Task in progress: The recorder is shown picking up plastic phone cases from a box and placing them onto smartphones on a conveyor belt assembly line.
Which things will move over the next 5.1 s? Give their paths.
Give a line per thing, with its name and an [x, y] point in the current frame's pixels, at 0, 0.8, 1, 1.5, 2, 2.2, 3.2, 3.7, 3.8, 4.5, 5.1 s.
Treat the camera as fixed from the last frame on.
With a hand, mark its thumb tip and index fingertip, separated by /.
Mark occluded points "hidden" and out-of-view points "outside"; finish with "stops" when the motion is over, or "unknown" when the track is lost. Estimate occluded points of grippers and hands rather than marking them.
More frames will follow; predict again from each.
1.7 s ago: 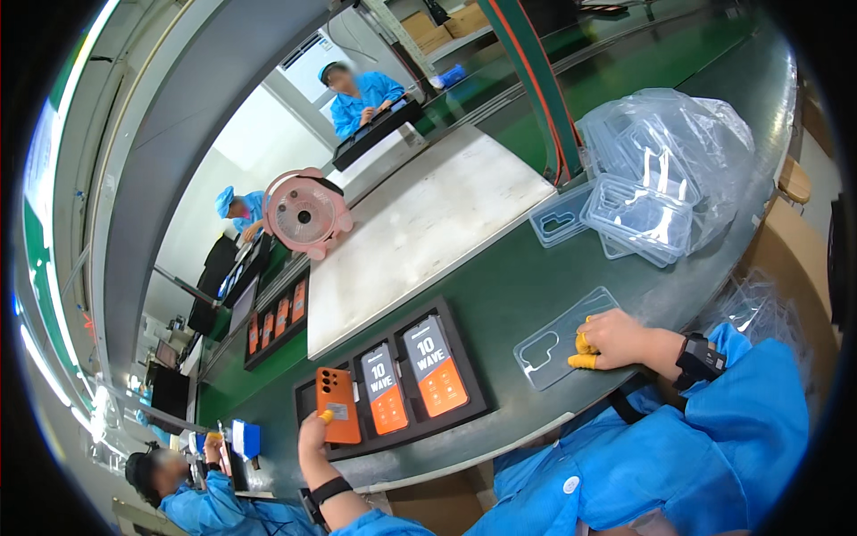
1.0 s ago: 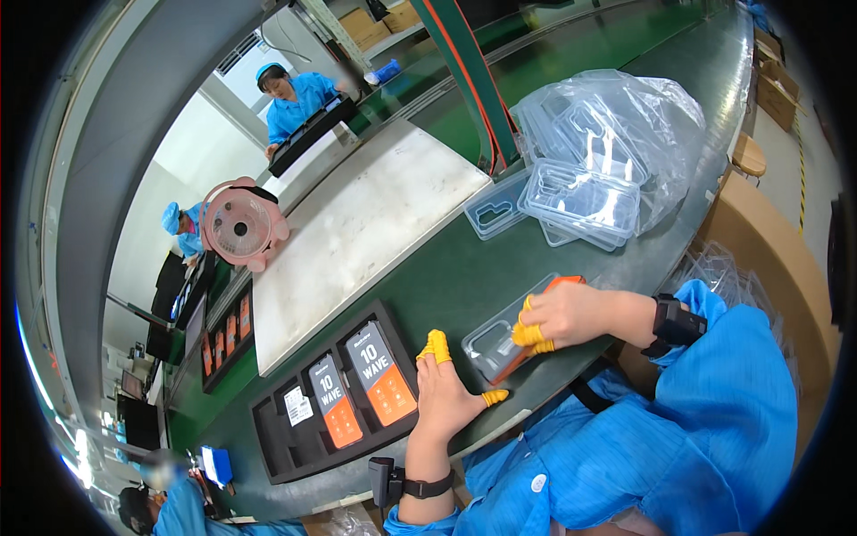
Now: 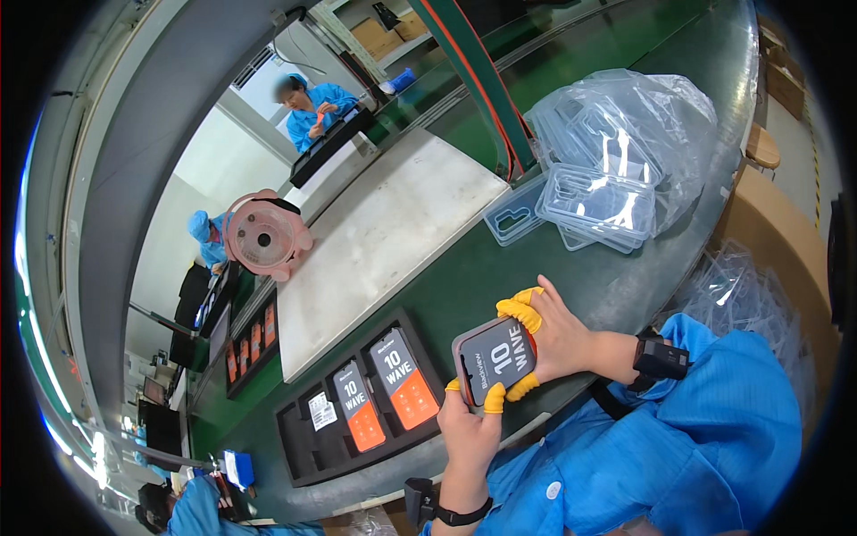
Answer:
orange smartphone: [498, 356] [481, 341] [459, 354] [317, 425] [365, 280] stops
clear plastic phone case: [495, 358] [478, 344] [454, 358] [323, 422] [338, 421] [338, 421] hidden hidden hidden hidden hidden
black foam tray: [359, 402] [359, 402] [359, 402] [359, 402] [359, 402] [363, 401] [399, 271] stops
black foam tray: [252, 344] [252, 344] [252, 344] [252, 344] [252, 344] [252, 344] [252, 344] [252, 344] [252, 344] [255, 352] [258, 364]
left hand: [493, 387]/[474, 375] [490, 406]/[462, 375] [471, 411]/[458, 398] [318, 448]/[326, 446] [309, 455]/[294, 461] [304, 468]/[294, 475] [298, 377]/[301, 382] [265, 371]/[269, 367] [266, 367]/[267, 361] [277, 350]/[273, 348] [243, 392]/[246, 385]
right hand: [512, 386]/[502, 307] [480, 387]/[479, 347] [438, 408]/[425, 367] [430, 346]/[433, 338] [433, 348]/[438, 328] [440, 374]/[445, 333] [423, 371]/[411, 367] [423, 398]/[421, 391] [415, 372]/[410, 364] [398, 363]/[387, 348] [390, 381]/[382, 366]

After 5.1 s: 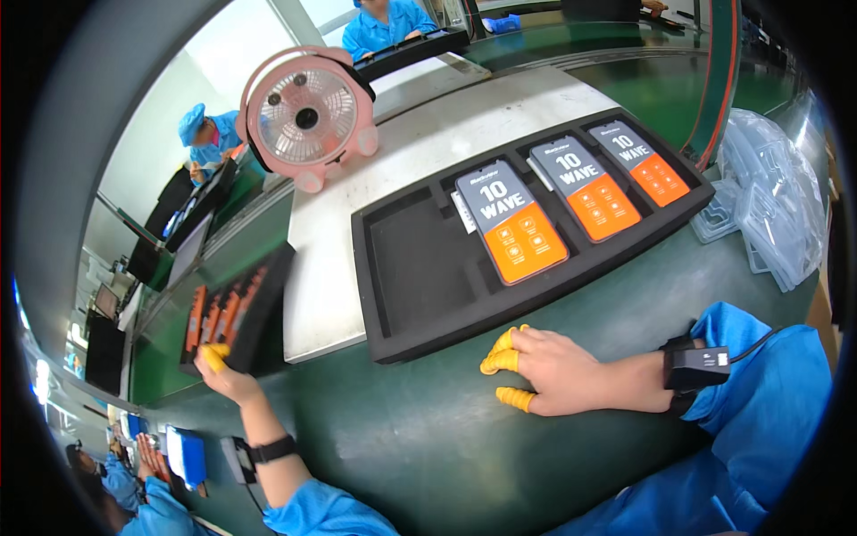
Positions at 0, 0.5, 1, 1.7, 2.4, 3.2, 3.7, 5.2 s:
black foam tray: [529, 228] [529, 228] [529, 228] [529, 228] [551, 187] [588, 190] stops
black foam tray: [238, 311] [266, 394] [367, 478] [512, 460] stops
orange smartphone: [249, 303] [249, 303] [249, 303] [249, 303] [249, 303] [249, 303] [454, 364] [603, 348]
clear plastic phone case: [716, 212] [716, 212] [716, 212] [716, 212] [684, 213] [757, 156] hidden hidden
clear plastic phone case: hidden hidden hidden hidden hidden [765, 236] [759, 231] [732, 397]
left hand: [206, 355]/[214, 342] [274, 475]/[283, 466] [427, 523]/[432, 523] [586, 332]/[561, 311] [555, 250]/[543, 229] [635, 443]/[628, 439] [573, 453]/[558, 452] [657, 411]/[637, 388]
right hand: [504, 395]/[491, 368] [473, 372]/[468, 359] [567, 438]/[566, 429] [689, 279]/[695, 257] [679, 246]/[678, 232] [759, 177]/[748, 147] [755, 231]/[758, 216] [745, 363]/[752, 336]

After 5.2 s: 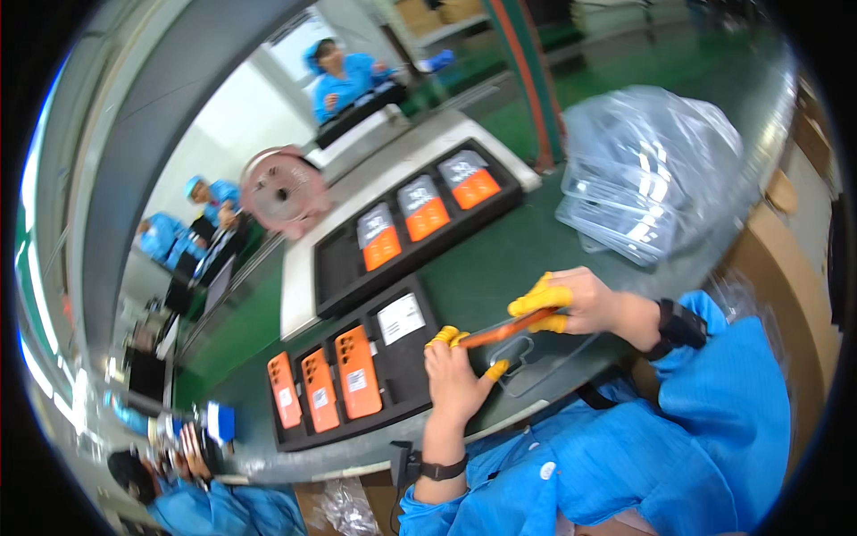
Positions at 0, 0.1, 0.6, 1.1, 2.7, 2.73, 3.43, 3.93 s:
orange smartphone: [509, 328] [525, 337] [561, 344] [558, 347] [464, 345] [463, 345] [481, 308] [486, 310]
clear plastic phone case: [538, 356] [538, 356] [541, 344] [552, 339] [462, 349] [462, 349] [478, 311] [486, 314]
left hand: [497, 366]/[466, 345] [505, 381]/[469, 333] [515, 400]/[488, 337] [529, 379]/[500, 333] [455, 367]/[430, 356] [453, 366]/[428, 356] [510, 366]/[484, 339] [500, 366]/[484, 360]
right hand: [535, 326]/[525, 303] [546, 336]/[534, 320] [566, 362]/[561, 355] [576, 368]/[568, 350] [473, 356]/[474, 315] [472, 357]/[475, 316] [475, 317]/[473, 301] [485, 316]/[478, 298]

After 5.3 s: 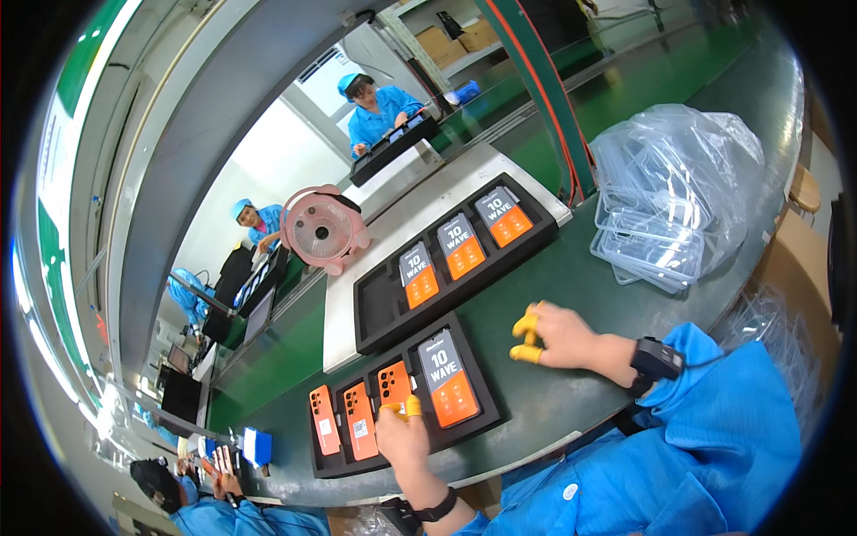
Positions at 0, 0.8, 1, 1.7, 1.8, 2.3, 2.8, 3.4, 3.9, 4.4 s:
orange smartphone: [395, 391] [396, 400] [386, 405] [552, 341] [567, 335] [600, 338] [572, 327] [521, 365] [517, 376] [509, 357]
clear plastic phone case: [648, 244] [629, 226] [577, 347] [573, 339] [573, 339] [589, 336] [572, 329] [517, 365] [515, 377] [505, 359]
left hand: [411, 409]/[399, 419] [391, 414]/[378, 416] [371, 412]/[373, 409] [555, 385]/[518, 342] [564, 379]/[530, 334] [563, 366]/[543, 344] [565, 372]/[523, 339] [524, 396]/[502, 385] [510, 400]/[486, 393] [471, 375]/[459, 370]
right hand: [519, 349]/[521, 336] [634, 246]/[635, 239] [594, 358]/[590, 350] [573, 347]/[583, 327] [585, 347]/[593, 329] [601, 359]/[600, 318] [580, 361]/[581, 291] [531, 391]/[526, 316] [511, 391]/[496, 348] [507, 369]/[504, 335]

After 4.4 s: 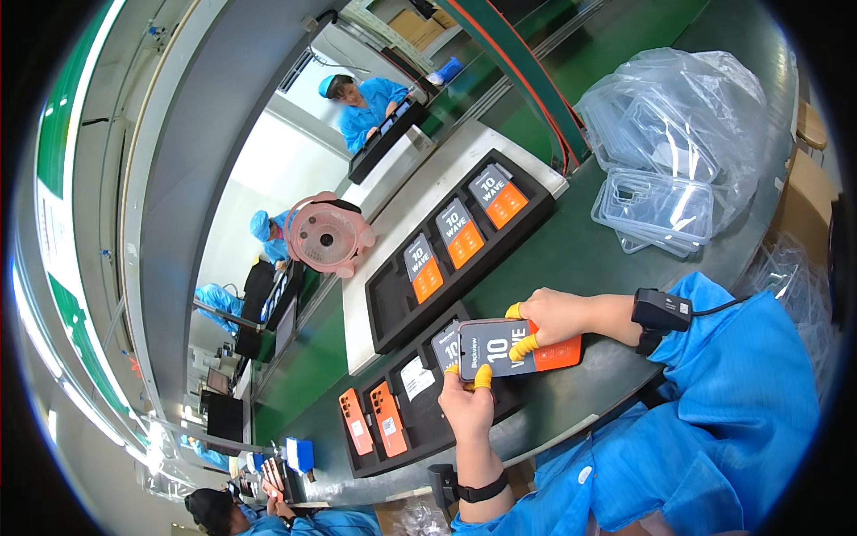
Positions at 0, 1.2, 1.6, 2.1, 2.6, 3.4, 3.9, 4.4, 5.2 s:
orange smartphone: [518, 346] [448, 365] [422, 394] stops
orange smartphone: [388, 418] [388, 418] [388, 418] [385, 417] [370, 413] [581, 376] [543, 377] [513, 373] [527, 378]
clear plastic phone case: [518, 346] [451, 363] [424, 393] [424, 396] [424, 396] hidden hidden hidden hidden
clear plastic phone case: [655, 205] [655, 205] [655, 205] [652, 209] [577, 251] [570, 361] [546, 375] [515, 371] [530, 377]
left hand: [484, 366]/[472, 362] [444, 407]/[457, 397] [409, 428]/[403, 425] [395, 432]/[382, 440] [369, 429]/[367, 418] [551, 411]/[519, 377] [546, 416]/[493, 378] [535, 407]/[494, 378] [538, 403]/[510, 393]
right hand: [519, 357]/[514, 321] [535, 292]/[526, 315] [527, 314]/[527, 319] [635, 232]/[635, 212] [600, 294]/[601, 282] [593, 386]/[580, 379] [577, 395]/[533, 334] [533, 385]/[514, 324] [518, 384]/[492, 354]

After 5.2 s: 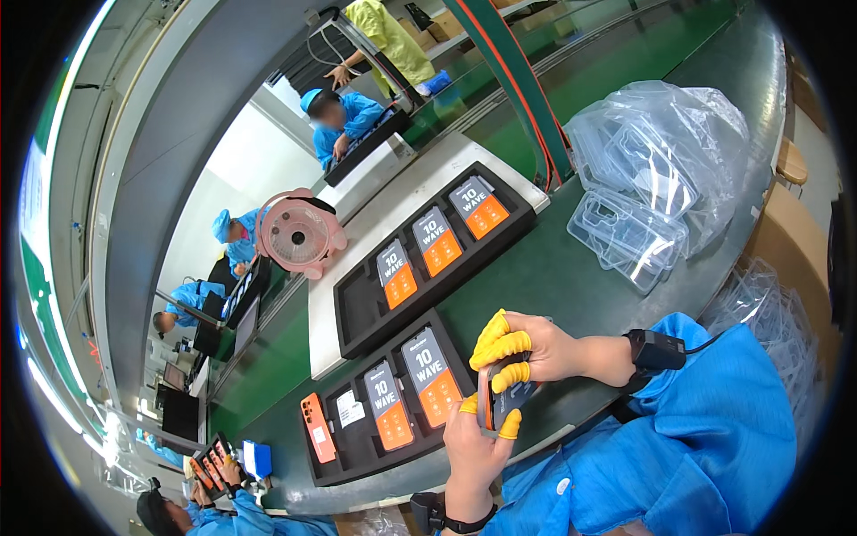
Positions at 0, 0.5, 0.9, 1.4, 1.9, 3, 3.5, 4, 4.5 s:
orange smartphone: [505, 387] [500, 374] [492, 368] [497, 349] [519, 318] [353, 428] hidden hidden hidden
orange smartphone: [317, 427] [317, 427] [317, 427] [317, 427] [317, 427] [318, 432] [336, 399] [370, 340] [531, 327]
clear plastic phone case: [505, 387] [501, 374] [493, 368] [497, 349] [519, 318] [353, 428] hidden hidden hidden
clear plastic phone case: hidden hidden hidden hidden [613, 235] [613, 235] [599, 246] [561, 325] [597, 340]
left hand: [517, 412]/[487, 402] [491, 405]/[464, 404] [476, 394]/[457, 383] [489, 382]/[461, 366] [515, 381]/[505, 377] [321, 450]/[317, 459] [337, 424]/[346, 418] [393, 410]/[398, 397] [509, 381]/[492, 360]
right hand: [500, 390]/[474, 359] [503, 378]/[496, 347] [499, 371]/[501, 342] [501, 356]/[507, 327] [510, 320]/[505, 311] [572, 262]/[578, 235] [588, 261]/[601, 237] [575, 336]/[569, 324] [530, 340]/[528, 325]

